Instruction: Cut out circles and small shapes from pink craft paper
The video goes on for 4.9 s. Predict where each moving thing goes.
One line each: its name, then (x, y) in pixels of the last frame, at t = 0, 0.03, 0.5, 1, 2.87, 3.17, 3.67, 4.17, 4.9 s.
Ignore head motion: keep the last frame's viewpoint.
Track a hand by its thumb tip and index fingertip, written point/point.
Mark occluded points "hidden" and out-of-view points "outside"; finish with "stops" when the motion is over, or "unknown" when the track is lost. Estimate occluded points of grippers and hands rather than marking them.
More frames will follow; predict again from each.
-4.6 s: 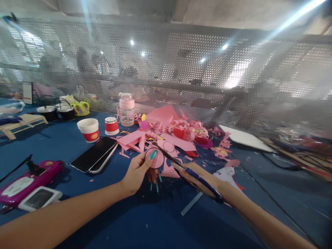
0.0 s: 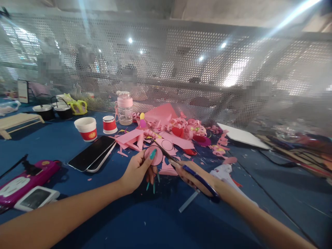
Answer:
left hand: (155, 154)/(155, 161) (155, 154)/(155, 161) (156, 155)/(155, 162) (154, 154)/(155, 157) (154, 154)/(154, 161) (155, 154)/(155, 160) (154, 154)/(155, 160) (160, 160)/(156, 165) (156, 156)/(156, 161)

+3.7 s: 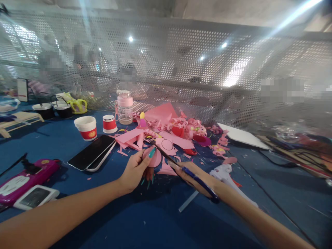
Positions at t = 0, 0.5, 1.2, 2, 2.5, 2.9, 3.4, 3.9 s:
left hand: (154, 154)/(155, 160) (160, 160)/(156, 165) (156, 155)/(156, 161) stops

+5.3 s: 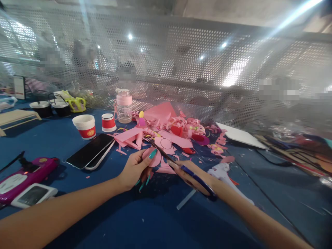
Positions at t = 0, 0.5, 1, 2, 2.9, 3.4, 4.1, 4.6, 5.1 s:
blue-handled scissors: (182, 168) (182, 169) (181, 166) (182, 167) (181, 167) (181, 168) (184, 167) (185, 157) (174, 153)
pink paper circle: (151, 157) (150, 156) (151, 153) (151, 155) (150, 156) (150, 155) (150, 157) (153, 155) (151, 149)
left hand: (154, 155)/(156, 158) (152, 154)/(155, 156) (152, 150)/(153, 154) (155, 154)/(153, 157) (155, 154)/(154, 155) (154, 153)/(154, 154) (154, 155)/(154, 156) (156, 155)/(152, 145) (155, 156)/(153, 142)
right hand: (170, 165)/(174, 178) (170, 166)/(172, 177) (171, 165)/(175, 176) (171, 165)/(176, 179) (171, 164)/(173, 177) (170, 165)/(174, 177) (172, 168)/(188, 174) (174, 152)/(183, 167) (173, 161)/(175, 160)

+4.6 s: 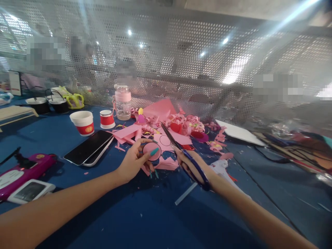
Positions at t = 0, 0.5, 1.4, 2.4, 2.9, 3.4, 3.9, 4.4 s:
blue-handled scissors: (184, 153) (173, 150) (181, 147) (188, 151) (197, 158) (191, 160) (196, 157) (188, 172)
pink paper circle: (151, 151) (150, 146) (149, 138) (149, 138) (149, 138) (149, 138) hidden hidden
pink paper sheet with a drawn circle: (165, 141) (165, 141) (165, 141) (164, 141) (163, 128) (165, 150) (157, 139) (150, 139)
left hand: (155, 151)/(151, 142) (154, 152)/(152, 138) (153, 161)/(147, 137) (164, 148)/(167, 127) (157, 122)/(163, 127) (151, 149)/(140, 128) (155, 156)/(156, 138) (152, 177)/(146, 147)
right hand: (173, 149)/(182, 163) (172, 157)/(174, 156) (179, 156)/(183, 147) (180, 157)/(187, 151) (191, 158)/(188, 155) (177, 164)/(182, 160) (188, 157)/(183, 158) (178, 167)/(175, 169)

